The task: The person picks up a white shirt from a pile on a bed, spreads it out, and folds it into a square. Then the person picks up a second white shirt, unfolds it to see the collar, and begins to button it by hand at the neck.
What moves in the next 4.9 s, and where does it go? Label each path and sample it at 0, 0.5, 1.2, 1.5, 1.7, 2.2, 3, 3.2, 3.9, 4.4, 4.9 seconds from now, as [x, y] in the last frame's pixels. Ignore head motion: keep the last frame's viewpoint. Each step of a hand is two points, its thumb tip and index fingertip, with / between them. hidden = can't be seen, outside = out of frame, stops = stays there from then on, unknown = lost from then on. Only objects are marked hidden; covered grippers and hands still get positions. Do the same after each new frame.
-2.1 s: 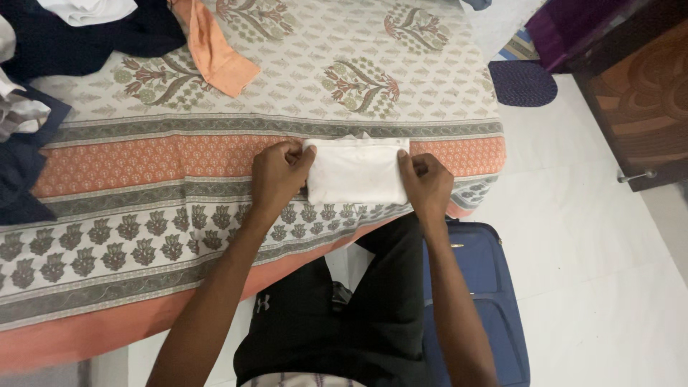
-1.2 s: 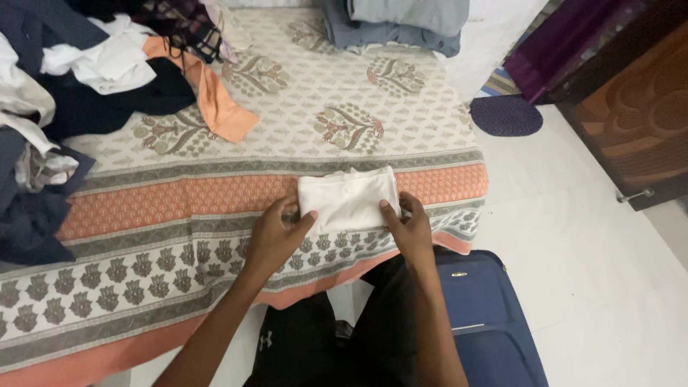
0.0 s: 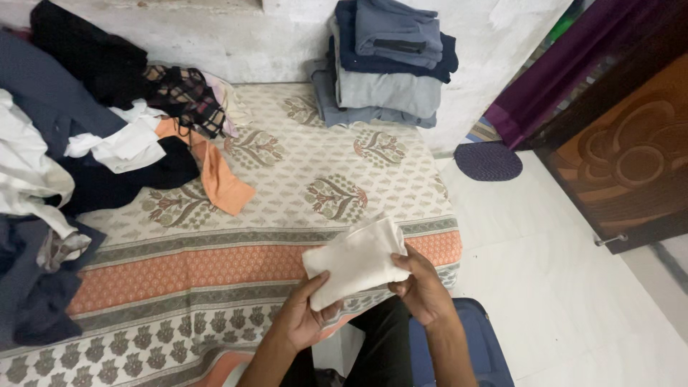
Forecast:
small folded white garment: [356, 261] [398, 122] outside [344, 55] stops
white button-up shirt with navy label: [26, 167] [26, 167] [26, 167] [26, 167] [26, 167] [26, 167] [26, 167] [26, 167] outside [13, 211] [201, 263]
left hand: [323, 272]/[330, 267] [347, 173]/[338, 155] [377, 22]/[364, 14] [336, 98]/[330, 91] [269, 189]/[265, 179] [235, 250]/[232, 239] [227, 256]/[221, 243] [183, 239]/[160, 227] [91, 215]/[86, 206] [283, 252]/[289, 242] [388, 353]/[400, 345]
right hand: [396, 259]/[388, 244] [418, 185]/[416, 167] [454, 56]/[459, 56] [414, 140]/[411, 139] [354, 205]/[356, 198] [328, 237]/[330, 227] [320, 244]/[324, 233] [322, 242]/[326, 232] [322, 234]/[326, 224] [321, 241]/[326, 224] [321, 273]/[313, 243]

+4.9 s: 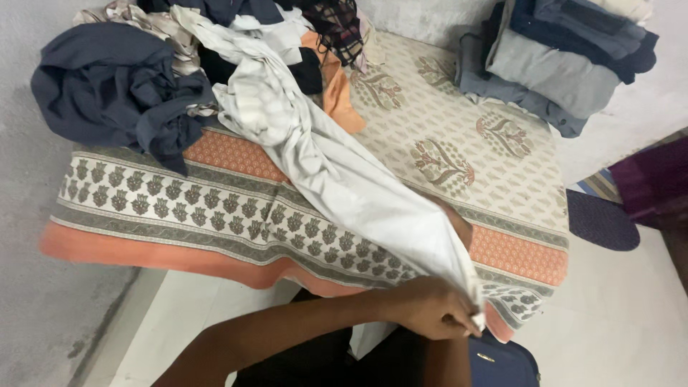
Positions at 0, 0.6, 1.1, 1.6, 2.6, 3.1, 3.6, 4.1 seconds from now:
white button-up shirt with navy label: [328, 167] [361, 178] [447, 183] [536, 219] [416, 224] [418, 229] [431, 239] [472, 278]
left hand: [462, 332]/[477, 331] [332, 168]/[309, 144] [333, 86]/[327, 86] [394, 214]/[385, 193] [417, 338]/[408, 324] [365, 176]/[349, 164] [449, 249]/[446, 230] [486, 237]/[508, 195]
right hand: [426, 228]/[429, 198] [494, 223]/[483, 203] [620, 219]/[625, 191] outside [446, 239]/[457, 218] [416, 251]/[444, 223] [429, 245]/[451, 214] [569, 267]/[550, 255]

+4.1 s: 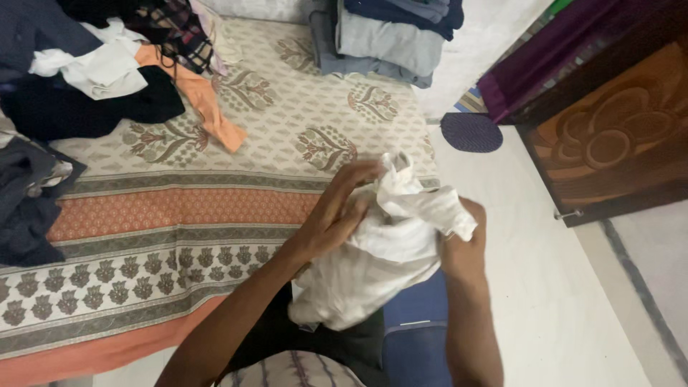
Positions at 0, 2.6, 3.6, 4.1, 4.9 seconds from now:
white button-up shirt with navy label: [376, 245] [378, 117] [328, 199] [328, 208] [323, 213]
right hand: [442, 210]/[429, 203] [528, 153]/[524, 142] [432, 268]/[423, 257] [438, 260]/[444, 249] [366, 278]/[366, 260]

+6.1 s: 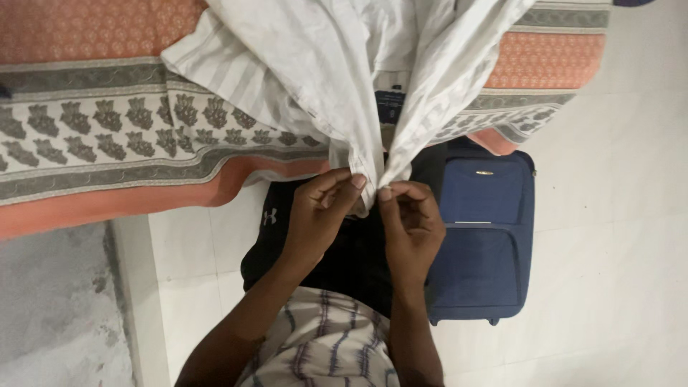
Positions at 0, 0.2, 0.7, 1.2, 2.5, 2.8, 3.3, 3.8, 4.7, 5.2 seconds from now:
white button-up shirt with navy label: [360, 75] [356, 87] [356, 97] [329, 96] [342, 101] [343, 105] [338, 109] [340, 105] [337, 102] [333, 104]
left hand: [358, 181]/[367, 177] [330, 188]/[341, 178] [221, 191]/[230, 181] [298, 175]/[309, 157] [339, 216]/[337, 197] [337, 209]/[338, 194] [338, 212]/[342, 192] [332, 209]/[335, 194] [346, 212]/[341, 199] [338, 218]/[336, 206]
right hand: [386, 192]/[392, 187] [402, 198]/[410, 192] [486, 222]/[495, 220] [371, 212]/[380, 203] [359, 208]/[366, 202] [353, 208]/[361, 202] [352, 208]/[357, 204] [348, 209]/[351, 199] [353, 211]/[356, 200] [376, 201]/[377, 200]

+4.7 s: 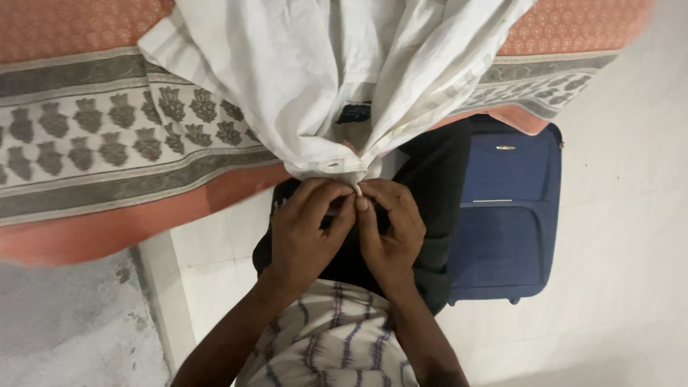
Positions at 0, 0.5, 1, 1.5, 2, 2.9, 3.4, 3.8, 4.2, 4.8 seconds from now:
white button-up shirt with navy label: [342, 73] [337, 76] [334, 76] [340, 74] [344, 74] [350, 66] [358, 63] [350, 57] [350, 62] [350, 64]
left hand: [353, 199]/[347, 185] [344, 204]/[342, 191] [356, 204]/[351, 189] [351, 207]/[348, 196] [353, 204]/[352, 201] [335, 180]/[325, 163] [329, 182]/[320, 168] [360, 198]/[355, 180] [347, 198]/[345, 185] [337, 197]/[340, 183]
right hand: [361, 197]/[364, 186] [385, 185]/[386, 184] [370, 192]/[368, 191] [363, 197]/[369, 193] [364, 198]/[370, 194] [403, 145]/[402, 138] [429, 186]/[448, 179] [374, 192]/[379, 184] [362, 194]/[366, 184] [359, 194]/[362, 185]

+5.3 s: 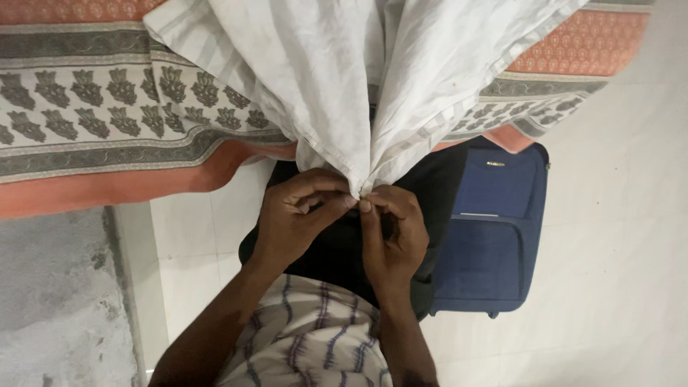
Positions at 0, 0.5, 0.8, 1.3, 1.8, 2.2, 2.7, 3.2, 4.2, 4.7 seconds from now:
white button-up shirt with navy label: [363, 75] [359, 79] [351, 80] [358, 80] [354, 77] [366, 64] [375, 40] [379, 30] [382, 22] [372, 11]
left hand: [346, 201]/[351, 188] [353, 207]/[350, 198] [350, 209]/[348, 198] [351, 204]/[351, 192] [345, 203]/[348, 194] [310, 156]/[320, 149] [299, 164]/[287, 145] [366, 189]/[364, 171] [359, 189]/[367, 177] [358, 181]/[360, 172]
right hand: [365, 201]/[371, 195] [364, 201]/[361, 190] [359, 204]/[360, 193] [357, 196]/[364, 188] [369, 194]/[370, 189] [419, 147]/[405, 141] [455, 154]/[445, 148] [397, 178]/[409, 174] [382, 187]/[384, 176] [368, 183]/[376, 165]

